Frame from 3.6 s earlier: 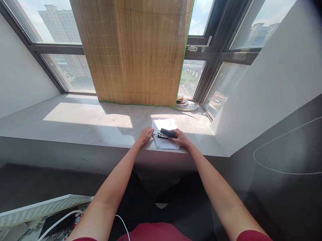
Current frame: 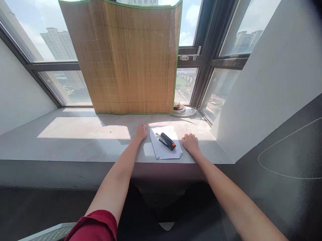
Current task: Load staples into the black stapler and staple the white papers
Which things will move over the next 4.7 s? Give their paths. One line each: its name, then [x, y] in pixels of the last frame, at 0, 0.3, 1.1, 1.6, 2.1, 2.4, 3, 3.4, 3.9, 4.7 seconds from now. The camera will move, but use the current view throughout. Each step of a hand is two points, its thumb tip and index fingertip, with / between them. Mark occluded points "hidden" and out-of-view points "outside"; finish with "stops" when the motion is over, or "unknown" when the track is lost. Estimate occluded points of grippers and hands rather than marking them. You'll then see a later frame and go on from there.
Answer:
black stapler: [167, 141] [167, 141] [167, 140] [169, 140] [169, 140] [169, 140] [169, 140] [170, 139] [168, 146] [185, 133]
left hand: [144, 130]/[146, 128] [144, 128]/[147, 126] [145, 139]/[150, 137] [147, 138]/[152, 137] [151, 137]/[154, 135] [158, 140]/[160, 139] [158, 141]/[160, 141] [157, 140]/[161, 139] [163, 151]/[163, 142] [150, 140]/[154, 137]
right hand: [185, 137]/[185, 138] [185, 137]/[185, 138] [167, 145]/[168, 137] [171, 142]/[169, 137] [171, 143]/[169, 137] [171, 143]/[169, 137] [171, 143]/[168, 137] [173, 142]/[170, 136] [170, 148]/[167, 144] [188, 137]/[188, 132]

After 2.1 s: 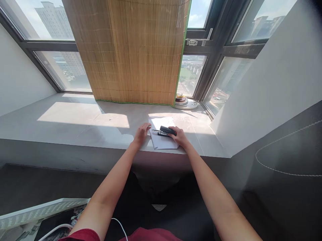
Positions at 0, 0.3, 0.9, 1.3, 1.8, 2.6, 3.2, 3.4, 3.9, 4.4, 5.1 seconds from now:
black stapler: [167, 131] [167, 131] [167, 131] [168, 130] [166, 137] [184, 126] [181, 126] [178, 128] [176, 128] [176, 124] [174, 124]
left hand: [149, 127]/[153, 125] [156, 130]/[158, 130] [156, 131]/[158, 131] [155, 130]/[159, 130] [160, 141]/[161, 133] [148, 130]/[152, 128] [148, 130]/[152, 127] [149, 131]/[152, 129] [164, 125]/[165, 122] [165, 128]/[166, 126] [167, 133]/[170, 130]
right hand: [169, 134]/[167, 128] [169, 134]/[167, 128] [169, 134]/[166, 128] [170, 133]/[168, 127] [167, 139]/[165, 134] [186, 129]/[187, 124] [180, 124]/[181, 125] [180, 123]/[179, 126] [174, 126]/[174, 124] [173, 122]/[172, 119] [174, 120]/[170, 119]

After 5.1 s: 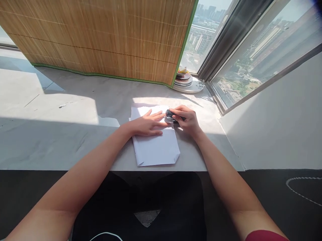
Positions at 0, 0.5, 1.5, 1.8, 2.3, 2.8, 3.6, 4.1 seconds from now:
black stapler: [172, 117] [170, 118] [170, 118] [183, 112] [179, 113] [171, 126] [135, 126] [135, 126]
white papers: [154, 136] [154, 136] [154, 136] [154, 136] [154, 136] [168, 139] [185, 141] [134, 136]
left hand: [161, 134]/[165, 128] [163, 133]/[170, 127] [163, 133]/[171, 126] [162, 133]/[169, 124] [136, 89]/[132, 105] [120, 85]/[120, 102] [115, 82]/[114, 101] [63, 78]/[88, 100]
right hand: [173, 115]/[168, 111] [172, 115]/[166, 113] [171, 116]/[165, 114] [183, 111]/[178, 105] [175, 110]/[177, 106] [169, 125]/[169, 121] [180, 114]/[180, 112] [131, 107]/[131, 101]

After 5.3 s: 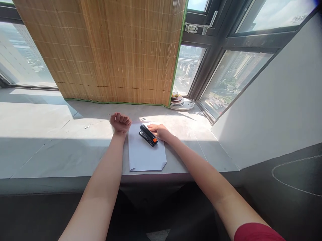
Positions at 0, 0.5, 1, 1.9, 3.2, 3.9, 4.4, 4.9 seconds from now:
black stapler: [148, 136] [148, 136] [148, 136] [166, 130] [165, 130] [163, 123] [164, 133] [164, 133]
white papers: [146, 147] [170, 146] [169, 145] [167, 141] stops
strip of staples: [143, 118] hidden hidden hidden hidden [151, 120] [153, 120] [159, 124]
left hand: [113, 108]/[117, 121] [144, 114]/[144, 120] [140, 122]/[141, 120] [151, 125]/[154, 124] [146, 119]/[150, 121] [146, 114]/[154, 120] [155, 120]/[157, 117] [161, 126]/[160, 127]
right hand: [149, 133]/[146, 133] [168, 133]/[165, 132] unknown

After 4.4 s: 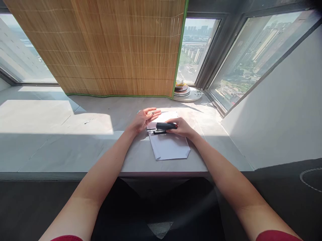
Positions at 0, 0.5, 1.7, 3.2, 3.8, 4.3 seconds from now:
black stapler: [165, 128] [165, 128] [164, 129] [169, 122] stops
strip of staples: [152, 114] [158, 118] [186, 114] hidden hidden hidden
left hand: [155, 113]/[157, 110] [161, 120]/[161, 121] [139, 114]/[140, 117] [159, 123]/[158, 123] stops
right hand: [165, 131]/[162, 125] [165, 125]/[159, 121] [185, 115]/[185, 113] [170, 123]/[166, 117] stops

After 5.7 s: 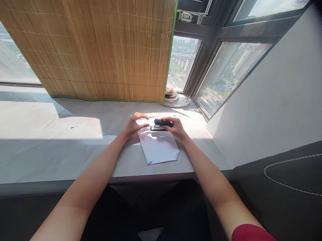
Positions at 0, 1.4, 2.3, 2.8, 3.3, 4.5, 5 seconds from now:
black stapler: [163, 125] [167, 126] [166, 125] [165, 125] [165, 125] [171, 123] [152, 126]
left hand: [148, 124]/[148, 121] [151, 132]/[155, 131] [153, 135]/[160, 135] [153, 135]/[160, 134] [153, 135]/[160, 135] [151, 137]/[158, 132] [128, 108]/[132, 115]
right hand: [162, 126]/[160, 120] [165, 124]/[159, 121] [164, 124]/[158, 120] [163, 124]/[157, 122] [162, 125]/[157, 123] [171, 124]/[169, 117] [154, 128]/[154, 124]

